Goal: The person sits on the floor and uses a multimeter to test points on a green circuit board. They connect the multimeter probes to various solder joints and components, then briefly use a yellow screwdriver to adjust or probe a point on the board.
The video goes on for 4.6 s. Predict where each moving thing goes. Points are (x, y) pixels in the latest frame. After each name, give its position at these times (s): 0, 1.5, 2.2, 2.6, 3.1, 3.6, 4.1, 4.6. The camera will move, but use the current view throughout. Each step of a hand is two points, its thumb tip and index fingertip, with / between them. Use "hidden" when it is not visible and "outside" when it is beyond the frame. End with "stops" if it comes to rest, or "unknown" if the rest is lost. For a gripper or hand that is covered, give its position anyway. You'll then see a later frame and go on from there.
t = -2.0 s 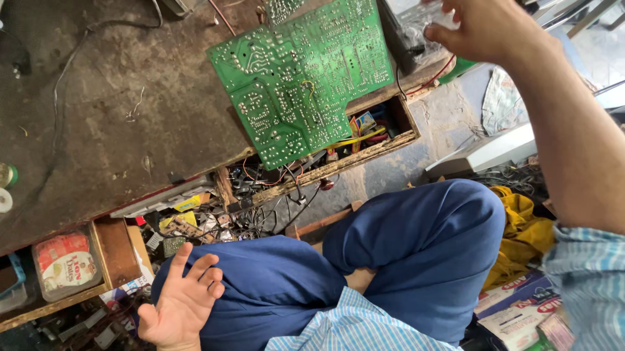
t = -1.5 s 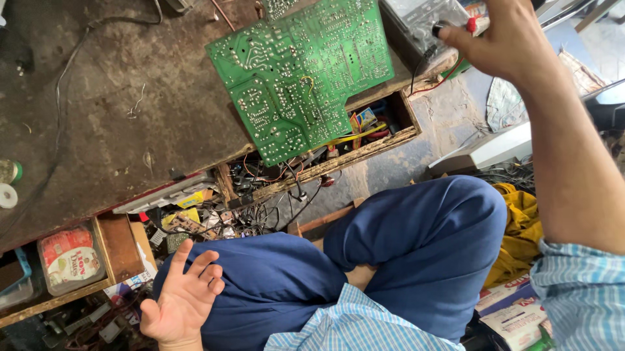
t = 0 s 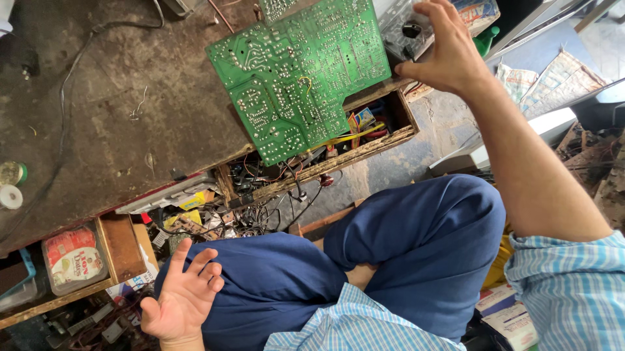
grey plastic-wrapped multimeter: (410, 29) (414, 48) stops
black power cord with plug: (301, 192) (301, 192) (301, 192) (301, 192) (301, 192) (301, 196) (303, 238) (233, 289)
thin black cable: hidden hidden hidden (407, 192) (397, 107) (379, 151) (365, 183) (355, 208)
left hand: (143, 303)/(190, 239) (142, 307)/(190, 242) (153, 307)/(193, 239) (181, 256)/(175, 240) (304, 222)/(287, 204) (311, 186)/(280, 175) (340, 249)/(345, 259) (264, 274)/(289, 294)
right hand: (401, 68)/(421, 1) (432, 214)/(431, 215) (521, 163)/(510, 165) (371, 191)/(367, 187) (336, 161)/(331, 146) (378, 121)/(373, 95) (360, 249)/(336, 209) (395, 214)/(383, 202)

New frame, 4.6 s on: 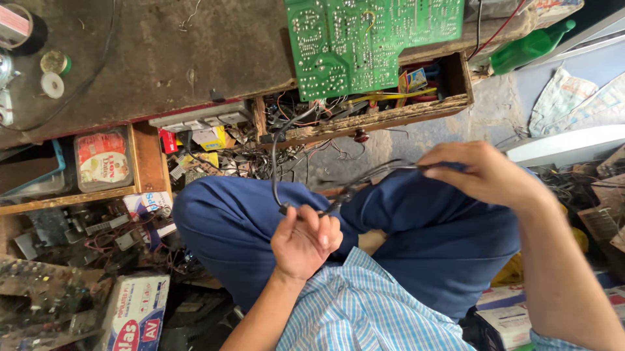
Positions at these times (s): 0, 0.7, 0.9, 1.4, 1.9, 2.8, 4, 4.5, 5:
black power cord with plug: (276, 190) (289, 152) (289, 152) (289, 152) (289, 152) (222, 140) (235, 133) stops
thin black cable: (391, 165) (505, 193) (513, 160) (464, 180) (461, 142) hidden hidden hidden hidden
left hand: (288, 208)/(311, 230) (507, 217)/(515, 178) (483, 160)/(502, 158) (347, 177)/(369, 182) (384, 174)/(372, 163) (250, 129)/(241, 134) (240, 123)/(219, 123) (160, 230)/(213, 182) (152, 224)/(205, 179)
right hand: (432, 177)/(422, 164) (355, 216)/(337, 180) (486, 199)/(462, 194) outside/(594, 107) (582, 131)/(573, 136) (360, 183)/(356, 171) (412, 147)/(412, 135) unknown

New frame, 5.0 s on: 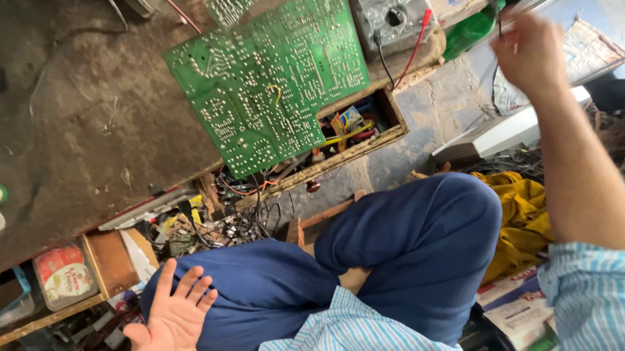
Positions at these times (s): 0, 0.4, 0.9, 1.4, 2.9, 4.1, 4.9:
multimeter probe with black lead: hidden hidden hidden hidden (433, 161) (298, 269) (301, 227)
multimeter probe with red lead: hidden hidden hidden hidden (441, 157) (302, 265) (298, 241)
left hand: (122, 330)/(175, 257) (124, 328)/(175, 256) (127, 329)/(178, 256) (126, 327)/(179, 257) (129, 327)/(176, 256) (310, 277)/(314, 270) (279, 249)/(285, 229)
right hand: (487, 36)/(494, 16) (439, 78)/(445, 60) (396, 24)/(399, 10) (403, 16)/(402, 13) (431, 160)/(429, 157) (405, 238)/(413, 227) (331, 239)/(320, 212)

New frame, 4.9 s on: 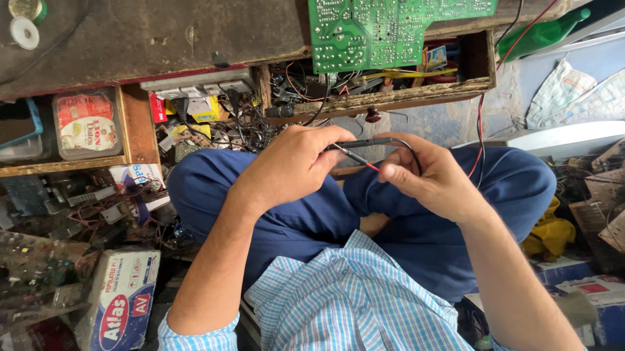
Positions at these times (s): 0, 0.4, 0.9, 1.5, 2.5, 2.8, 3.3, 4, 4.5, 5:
multimeter probe with black lead: (363, 143) (338, 144) (337, 136) (347, 115) (364, 104) stops
multimeter probe with red lead: (355, 157) (368, 136) (411, 127) (545, 132) (425, 52) (411, 33) (411, 31) (405, 35) (416, 28) outside
left hand: (340, 155)/(351, 139) (340, 155)/(345, 128) (331, 143)/(330, 137) (364, 91)/(355, 88) (378, 84)/(372, 81) stops
right hand: (389, 164)/(378, 140) (387, 141)/(368, 139) (401, 138)/(393, 123) (556, 128)/(528, 108) (422, 55)/(429, 44) (409, 36)/(417, 26) (407, 32)/(414, 18) (402, 36)/(407, 21) (412, 30)/(419, 20) outside

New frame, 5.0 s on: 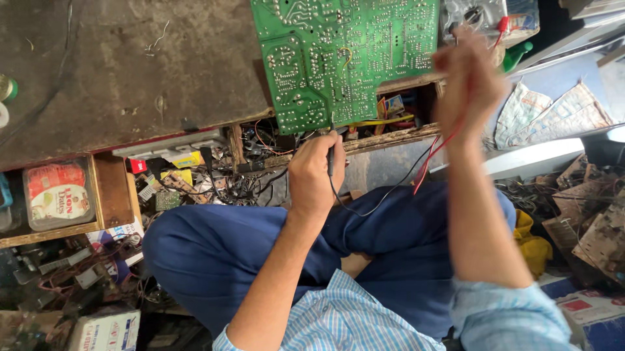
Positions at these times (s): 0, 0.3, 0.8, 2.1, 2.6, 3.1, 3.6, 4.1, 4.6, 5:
multimeter probe with red lead: (459, 44) outside (392, 87) (378, 86) (375, 91) (375, 91) (374, 87) (371, 83) (371, 85) (373, 78)
right hand: (458, 48)/(451, 30) outside (387, 90)/(391, 80) (370, 82)/(378, 77) (367, 86)/(376, 82) (368, 87)/(376, 81) (365, 83)/(371, 76) (363, 81)/(368, 74) (363, 82)/(368, 74) (365, 75)/(370, 67)

